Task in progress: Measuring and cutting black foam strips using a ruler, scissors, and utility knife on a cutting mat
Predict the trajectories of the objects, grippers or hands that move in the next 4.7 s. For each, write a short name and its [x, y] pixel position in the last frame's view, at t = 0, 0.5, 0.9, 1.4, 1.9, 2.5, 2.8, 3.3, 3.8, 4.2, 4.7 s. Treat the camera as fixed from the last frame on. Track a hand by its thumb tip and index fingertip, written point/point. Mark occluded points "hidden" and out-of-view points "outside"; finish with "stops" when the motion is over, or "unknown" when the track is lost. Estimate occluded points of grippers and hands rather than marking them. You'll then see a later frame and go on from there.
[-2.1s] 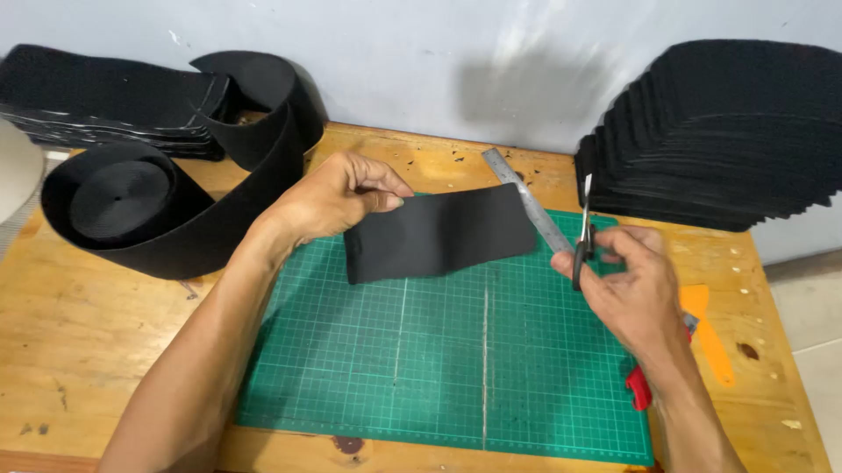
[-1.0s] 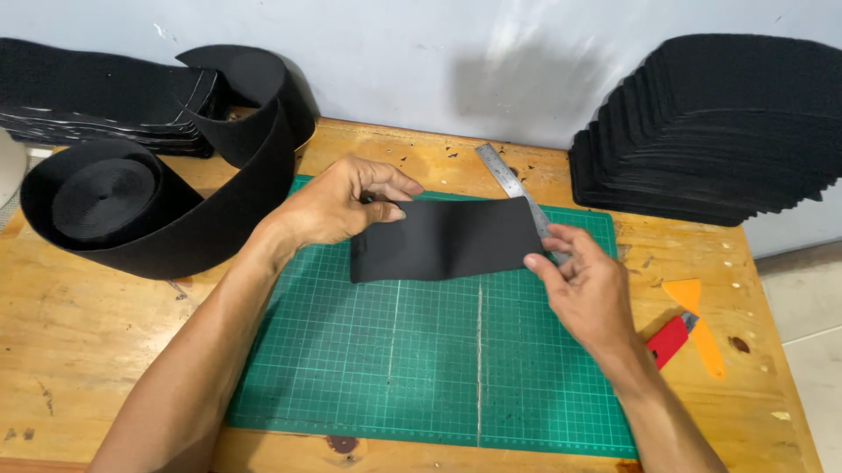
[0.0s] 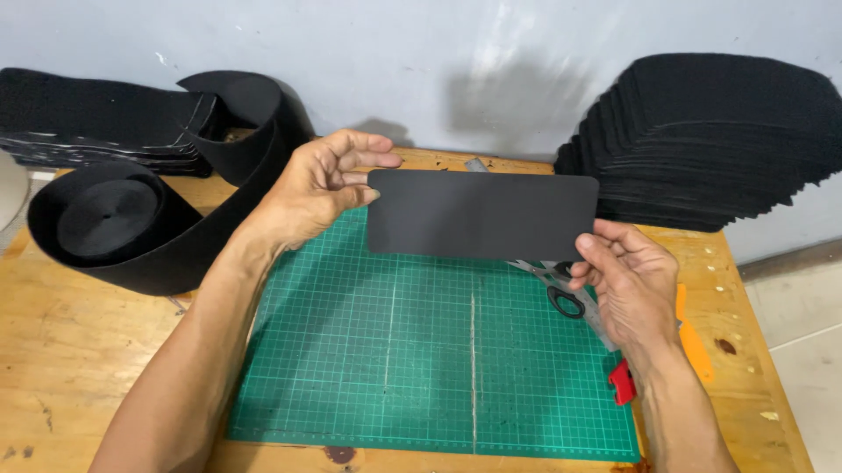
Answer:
short black foam piece with rounded corners: [482, 215] [490, 209] [495, 201] [480, 209] [501, 210] [500, 211] [501, 212] [433, 238] [437, 251] [447, 276] [452, 280]
black-handled scissors: [555, 284] [555, 284] [555, 284] [555, 284] [555, 284] [555, 284] [555, 284] [554, 283] [542, 275] [534, 262] [504, 277]
left hand: [373, 197]/[388, 141] [369, 186]/[382, 140] [379, 169]/[376, 129] [373, 185]/[389, 173] [404, 197]/[387, 138] [397, 193]/[394, 168] [399, 193]/[396, 168] [401, 168]/[396, 166] [437, 195]/[434, 178] [468, 230]/[468, 206] [468, 237]/[464, 215]
right hand: [582, 241]/[587, 224] [590, 240]/[602, 228] [597, 238]/[612, 227] [622, 225]/[592, 223] [594, 233]/[626, 217] [596, 231]/[627, 214] [601, 230]/[631, 215] [562, 304]/[558, 277] [547, 301]/[563, 278] [514, 298]/[529, 286] [489, 307]/[514, 308]

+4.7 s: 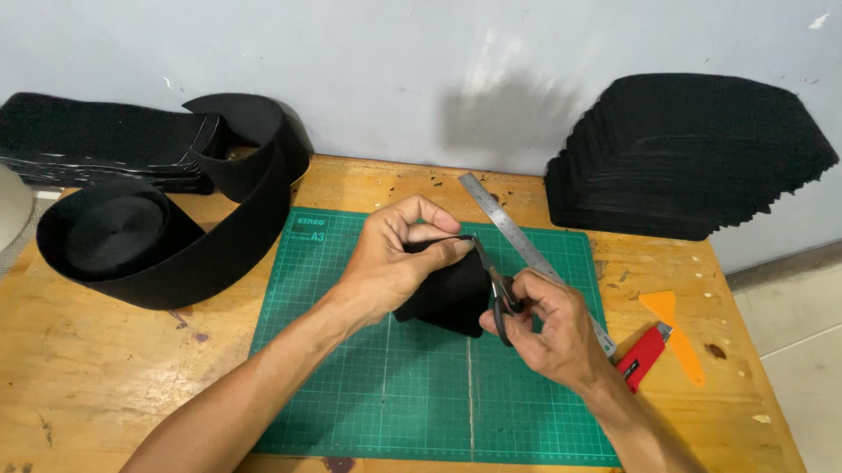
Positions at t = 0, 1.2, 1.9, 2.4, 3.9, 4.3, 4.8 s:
short black foam piece with rounded corners: [447, 289] [446, 291] [452, 303] [459, 291] [426, 287] [444, 290] [455, 279]
black-handled scissors: [497, 285] [503, 286] [512, 286] [521, 280] [509, 280] [537, 276] [535, 265]
left hand: [462, 247]/[458, 227] [462, 251]/[459, 231] [488, 278]/[466, 215] [476, 263]/[477, 245] [450, 260]/[458, 235] [477, 274]/[459, 207] [461, 239]/[449, 199]
right hand: [483, 314]/[508, 315] [489, 310]/[513, 324] [488, 313]/[520, 285] [498, 305]/[530, 286] [501, 299]/[521, 308] [506, 308]/[535, 275] [512, 289]/[543, 265]

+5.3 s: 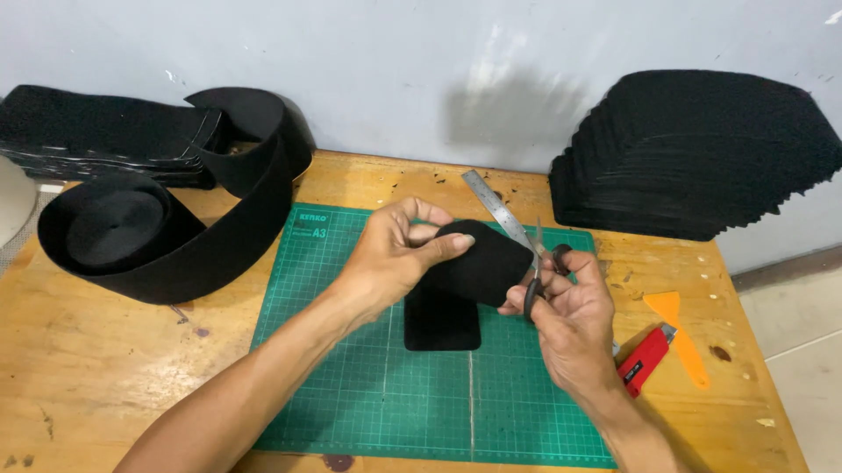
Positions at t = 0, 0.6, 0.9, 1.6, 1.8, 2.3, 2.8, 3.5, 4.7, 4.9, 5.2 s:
short black foam piece with rounded corners: [460, 279] [448, 293] [447, 294] [448, 299] [449, 297] [455, 277] [466, 227] [456, 175] [471, 187] [503, 220] [540, 225]
black-handled scissors: [539, 268] [507, 275] [498, 284] [500, 287] [510, 279] [511, 293] [576, 238] [616, 229] [536, 309] stops
left hand: [465, 242]/[450, 226] [465, 243]/[468, 225] [463, 248]/[458, 223] [464, 248]/[455, 226] [460, 243]/[453, 221] [411, 199]/[409, 186] [408, 192]/[380, 150] [362, 172]/[346, 159] [380, 181]/[366, 171] [408, 203]/[394, 192] [435, 218]/[424, 208]
right hand: [516, 293]/[550, 267] [505, 307]/[509, 295] [505, 313]/[509, 304] [502, 310]/[510, 310] [508, 299]/[509, 301] [489, 334]/[515, 283] [544, 263]/[587, 242] [577, 244]/[606, 234] [551, 313]/[544, 320] [602, 238]/[609, 219] [646, 237]/[664, 220]

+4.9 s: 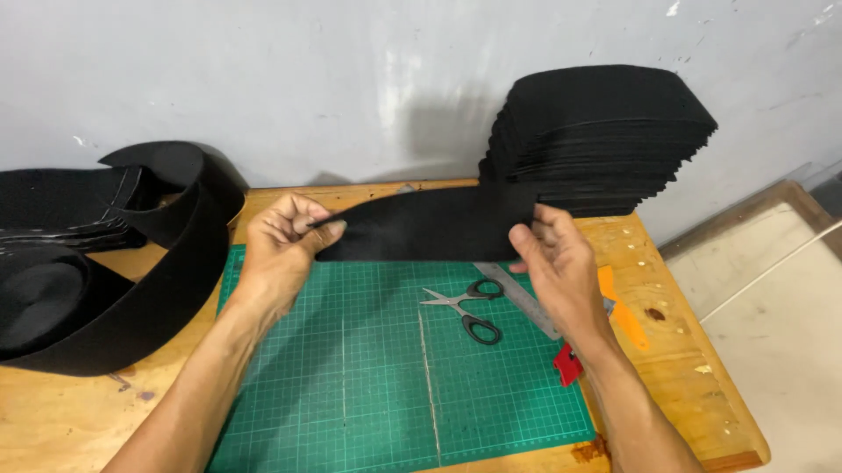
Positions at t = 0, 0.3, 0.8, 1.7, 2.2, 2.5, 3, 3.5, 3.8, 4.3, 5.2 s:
short black foam piece with rounded corners: [428, 226] [462, 225] [603, 121] [607, 91] [595, 92] [595, 92] [595, 92] hidden hidden hidden hidden
long black foam strip: [179, 184] [179, 184] [179, 184] [179, 184] [179, 184] [179, 184] [179, 184] [179, 184] [179, 184] [204, 251] [427, 284]
left hand: [339, 226]/[323, 217] [366, 235]/[354, 227] [505, 121]/[475, 101] [570, 135]/[558, 84] [506, 184]/[492, 114] [478, 188]/[464, 139] [520, 180]/[516, 111] [390, 248]/[383, 214] [311, 281]/[297, 236] [244, 332]/[220, 302] [391, 345]/[396, 340]
right hand: [516, 227]/[523, 209] [557, 220]/[570, 202] [714, 116]/[708, 111] [680, 91]/[670, 77] [628, 151]/[678, 102] [544, 225]/[571, 180] [581, 146]/[614, 97] [483, 334]/[483, 300] [505, 316]/[507, 285] stops

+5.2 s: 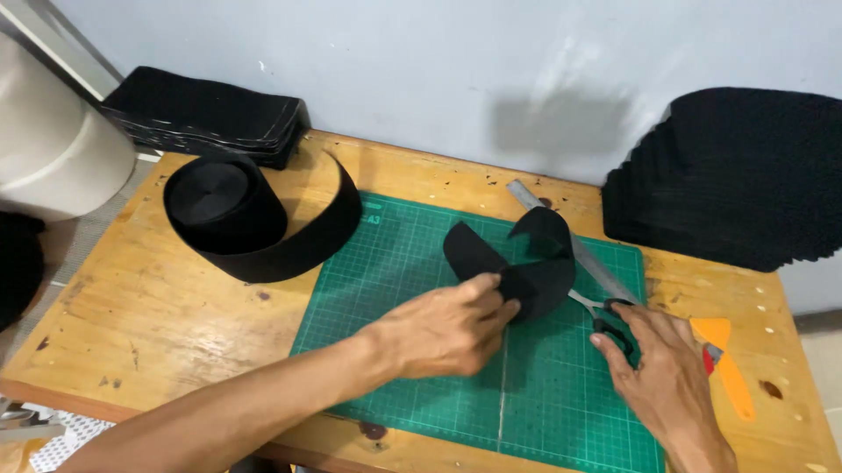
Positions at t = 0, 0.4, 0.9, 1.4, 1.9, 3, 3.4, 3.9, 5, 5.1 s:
long black foam strip: [526, 280] [500, 335] [477, 331] [484, 349] [478, 353] [494, 355] [483, 348] [487, 328] [463, 314] [463, 313]
left hand: [486, 327]/[491, 323] [446, 370]/[451, 362] [413, 402]/[443, 379] [412, 398]/[440, 375] [419, 393]/[426, 358] [493, 392]/[518, 352] [446, 360]/[440, 292] [417, 296]/[393, 244] [405, 285]/[385, 232] [403, 285]/[383, 233]
right hand: [597, 340]/[615, 305] [595, 357]/[635, 290] [569, 367]/[523, 335] [590, 407]/[578, 375] [583, 401]/[596, 371] [597, 380]/[602, 354] [599, 377]/[603, 367] [610, 360]/[617, 354] outside outside/[484, 469]

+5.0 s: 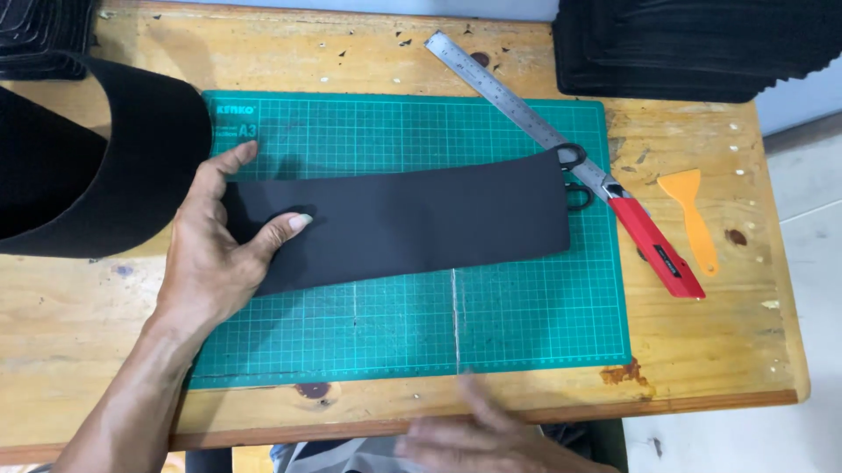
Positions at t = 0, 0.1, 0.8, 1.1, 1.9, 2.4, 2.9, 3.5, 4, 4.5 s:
long black foam strip: [399, 225] [398, 225] [389, 218] [390, 218] [397, 248] [405, 257] [430, 267] [436, 264] stops
steel ruler: [521, 116] [521, 116] [521, 116] [521, 116] [540, 121] [553, 120] stops
red utility knife: [654, 242] [654, 242] [654, 242] [654, 242] [711, 258] [737, 211] stops
left hand: [301, 218]/[252, 149] [298, 219]/[251, 151] [285, 207]/[240, 147] [283, 212]/[241, 147] [298, 232]/[269, 152] [306, 244]/[282, 164] [317, 269]/[319, 221] [328, 300]/[324, 253] stops
right hand: outside/[403, 456] [467, 439]/[438, 406] [303, 458]/[320, 311] [471, 343]/[530, 259] [588, 246]/[575, 220] [613, 200]/[591, 192] [588, 264]/[582, 255] [581, 302]/[578, 246] [584, 296]/[579, 244] [585, 295]/[581, 242]

